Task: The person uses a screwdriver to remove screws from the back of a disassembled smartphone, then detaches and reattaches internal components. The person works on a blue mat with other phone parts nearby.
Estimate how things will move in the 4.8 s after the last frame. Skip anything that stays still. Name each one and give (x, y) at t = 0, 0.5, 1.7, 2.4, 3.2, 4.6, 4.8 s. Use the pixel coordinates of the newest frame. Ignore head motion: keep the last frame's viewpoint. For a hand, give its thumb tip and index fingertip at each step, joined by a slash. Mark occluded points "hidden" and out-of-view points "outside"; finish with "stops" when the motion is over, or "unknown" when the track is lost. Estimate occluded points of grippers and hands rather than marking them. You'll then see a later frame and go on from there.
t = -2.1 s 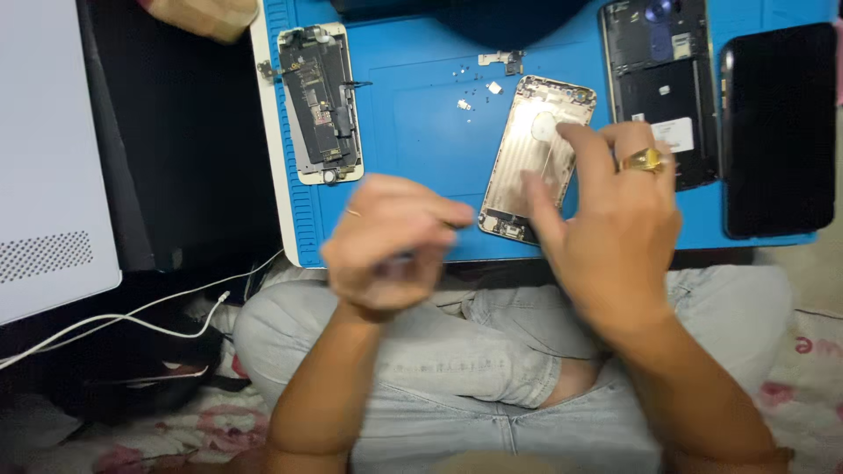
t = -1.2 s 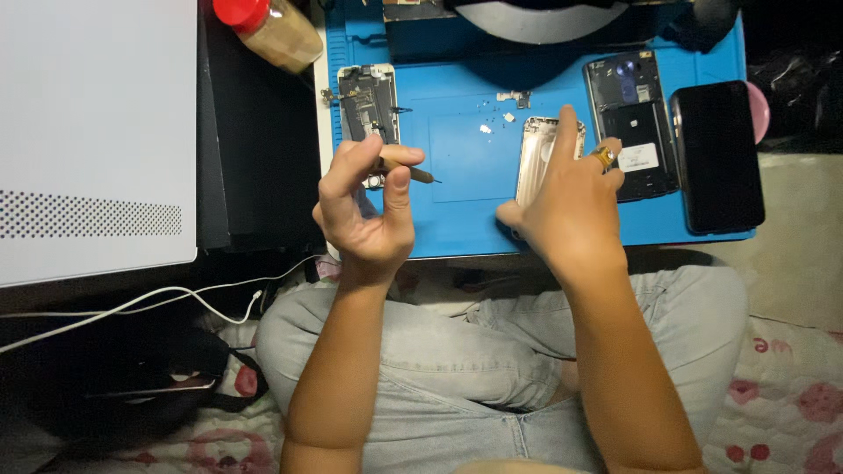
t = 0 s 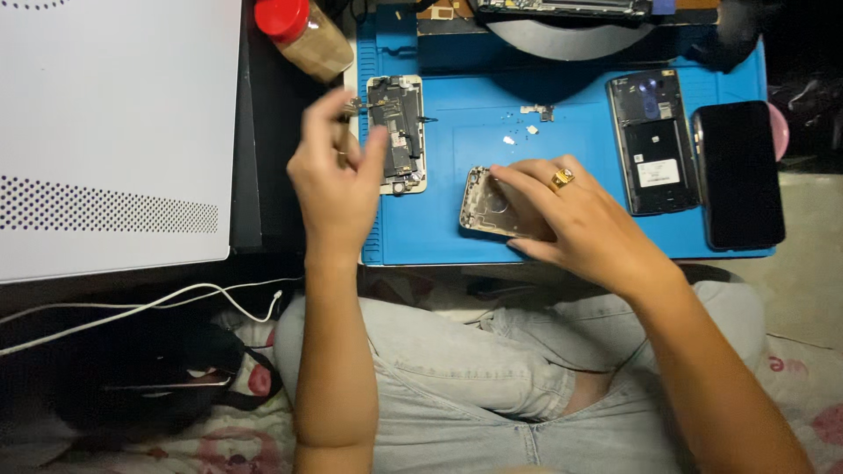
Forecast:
brass precision screwdriver: (344, 155) (375, 141) (358, 141) (390, 146) (443, 173) stops
small black flex cable: (425, 120) (425, 120) (429, 130) (479, 202) (485, 190) (478, 193) (479, 195)
left hand: (382, 130)/(353, 94) (409, 163)/(379, 160) (384, 147)/(368, 152) (414, 152)/(400, 155) (472, 170)/(463, 171) stops
right hand: (518, 244)/(495, 168) (514, 251)/(487, 183) (460, 121)/(460, 115) (500, 181)/(514, 183) (493, 244)/(498, 196) (487, 175)/(507, 183) (488, 176)/(507, 186)

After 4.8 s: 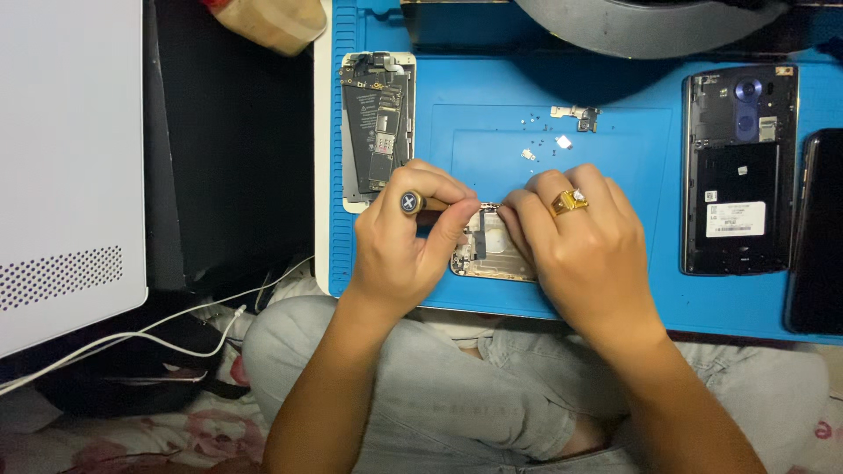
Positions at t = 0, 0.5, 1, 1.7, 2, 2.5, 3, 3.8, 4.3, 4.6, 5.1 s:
brass precision screwdriver: (433, 205) (437, 214) (426, 215) (421, 210) (435, 207) (435, 204) (406, 203) (482, 149) (474, 151) (475, 152) (444, 192)
left hand: (470, 200)/(455, 198) (476, 210)/(461, 204) (466, 206)/(450, 200) (458, 202)/(446, 204) (469, 204)/(458, 203) (471, 203)/(459, 203) (438, 198)/(428, 196) (499, 155)/(487, 139) (494, 157)/(480, 142) (495, 158)/(479, 141) (455, 200)/(450, 174)
right hand: (499, 198)/(523, 212) (505, 195)/(524, 212) (503, 195)/(525, 212) (503, 196)/(504, 205) (498, 198)/(506, 206) (485, 250)/(504, 215) (483, 285)/(505, 210) (483, 282)/(505, 210) (484, 275)/(506, 213) (478, 287)/(507, 213) (497, 248)/(503, 209)

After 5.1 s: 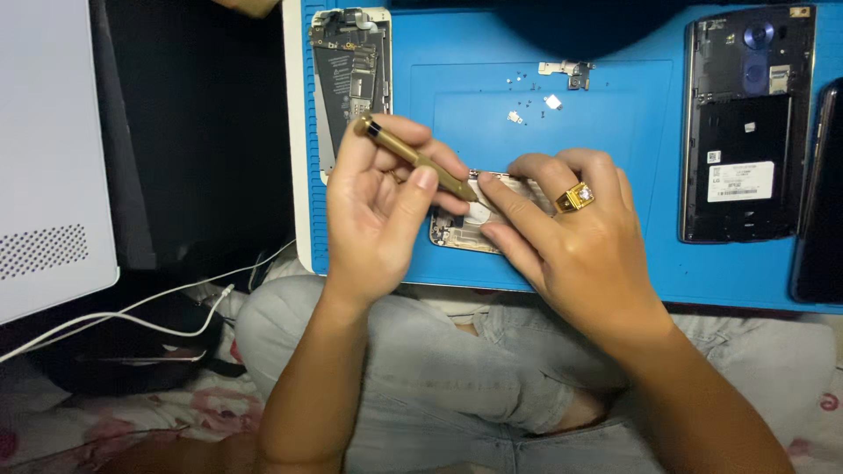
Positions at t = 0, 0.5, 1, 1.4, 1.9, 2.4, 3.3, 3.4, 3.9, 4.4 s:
metal phone back housing: (501, 213) (495, 222) (489, 226) (488, 229) (487, 228) (487, 228) (494, 215) (491, 217) (502, 213) (507, 211)
brass precision screwdriver: (419, 159) (435, 163) (437, 164) (435, 162) (435, 163) (437, 165) (372, 155) (374, 157) (431, 173) (440, 179)
small black flex cable: (462, 204) (462, 204) (462, 204) (462, 204) (462, 204) (462, 204) (462, 204) (462, 204) (459, 192) (462, 186)
left hand: (431, 167)/(426, 139) (451, 170)/(440, 145) (452, 171)/(441, 146) (454, 171)/(443, 146) (452, 173)/(444, 146) (450, 173)/(445, 146) (391, 162)/(370, 133) (392, 162)/(373, 132) (436, 181)/(433, 161) (443, 192)/(417, 180)
right hand: (482, 219)/(487, 177) (485, 212)/(482, 173) (491, 208)/(480, 171) (490, 210)/(482, 173) (488, 210)/(479, 166) (491, 210)/(480, 168) (476, 248)/(487, 172) (473, 240)/(486, 171) (483, 217)/(488, 162) (484, 218)/(493, 162)

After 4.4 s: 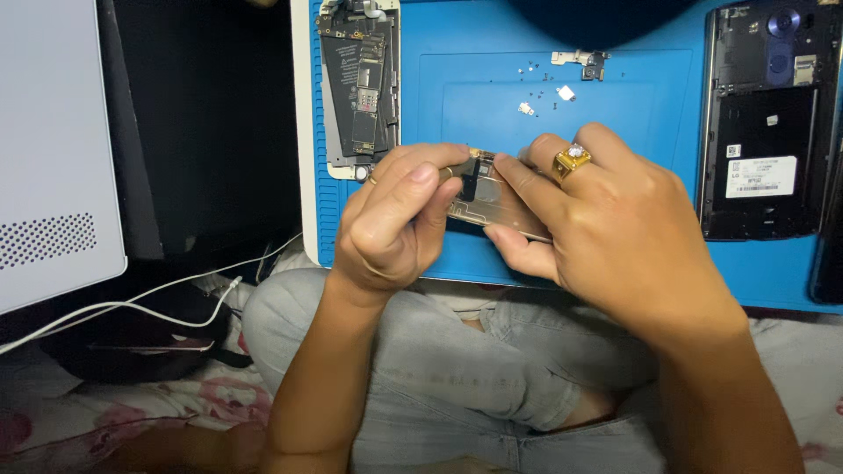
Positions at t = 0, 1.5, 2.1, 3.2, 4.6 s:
brass precision screwdriver: (448, 172) (465, 214) (452, 217) (451, 229) (456, 235)
left hand: (450, 186)/(425, 173) (470, 229)/(476, 225) (463, 228)/(466, 226) (473, 236)/(473, 232) (477, 241)/(480, 244)
right hand: (492, 213)/(503, 156) (485, 211)/(506, 164) (485, 212)/(521, 186) stops

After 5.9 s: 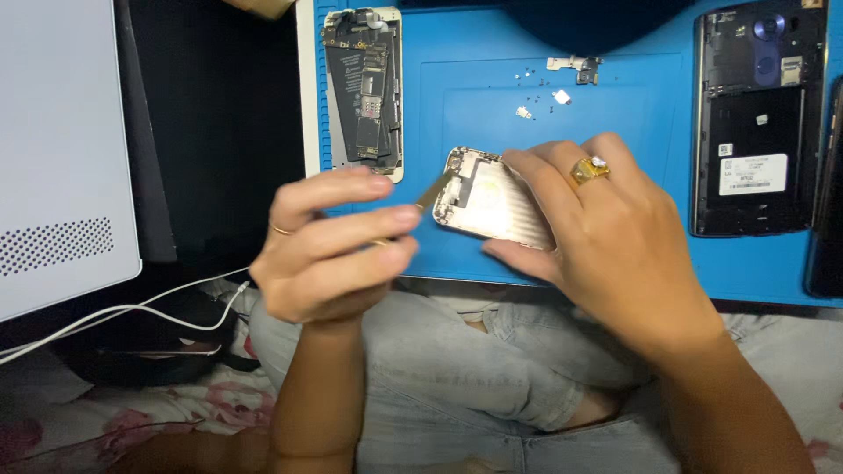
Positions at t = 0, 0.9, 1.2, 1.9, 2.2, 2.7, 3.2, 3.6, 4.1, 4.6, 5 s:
metal phone back housing: (512, 205) (510, 205) (512, 203) (526, 216) (535, 228) (546, 231) (545, 231) (547, 232) (549, 235) (573, 232) (597, 210)
brass precision screwdriver: (421, 203) (401, 192) (407, 199) (391, 187) (430, 214) (458, 212) (456, 211) (457, 212) (454, 218) (353, 214) (345, 214)
small black flex cable: (466, 186) (469, 185) (469, 183) (479, 183) (486, 189) (491, 199) (490, 199) (491, 198) (493, 201) (496, 198) (498, 196)
left hand: (406, 249)/(407, 247) (402, 211)/(393, 218) (410, 213)/(389, 209) (389, 200)/(362, 196) (412, 252)/(380, 252) (459, 246)/(423, 251) (455, 243)/(420, 251) (457, 243)/(422, 255) (452, 254)/(419, 265) (294, 258)/(249, 269) (276, 256)/(236, 260)
right hand: (485, 240)/(515, 157) (509, 145)/(526, 157) (520, 139)/(535, 161) (523, 173)/(516, 147) (534, 172)/(520, 168) (547, 176)/(532, 167) (544, 174)/(532, 172) (544, 174)/(532, 172) (544, 178)/(532, 176) (651, 266)/(652, 251) (690, 227)/(694, 217)

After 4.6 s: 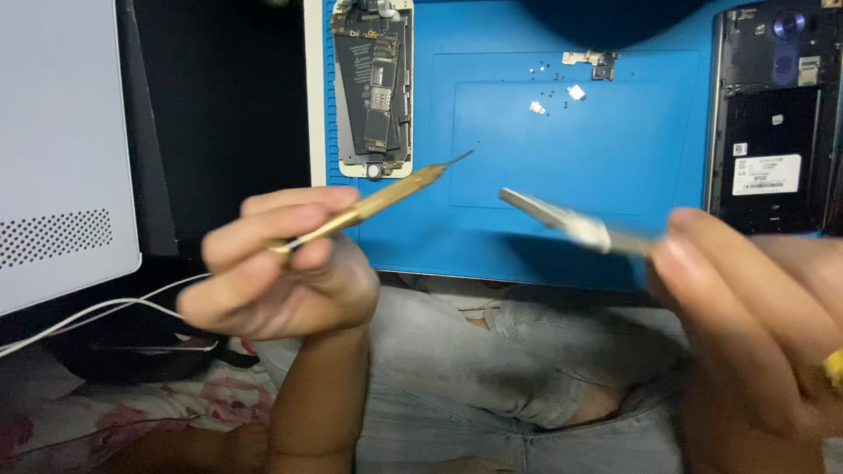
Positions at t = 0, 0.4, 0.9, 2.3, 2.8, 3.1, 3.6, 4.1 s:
metal phone back housing: (589, 229) (610, 207) (556, 235) (566, 243) stops
brass precision screwdriver: (369, 207) (360, 207) (438, 236) (479, 229) (482, 228) (482, 230) (477, 229) (491, 233)
left hand: (309, 252)/(262, 262) (290, 249)/(247, 253) (409, 280)/(366, 290) (478, 264)/(442, 275) (482, 263)/(447, 280) (487, 264)/(452, 278) (486, 264)/(441, 277) (496, 268)/(467, 294)
right hand: (668, 264)/(670, 248) (704, 225)/(709, 215) (564, 180)/(552, 164) (560, 184)/(542, 184) (560, 184)/(542, 184) (559, 183)/(542, 185) stops

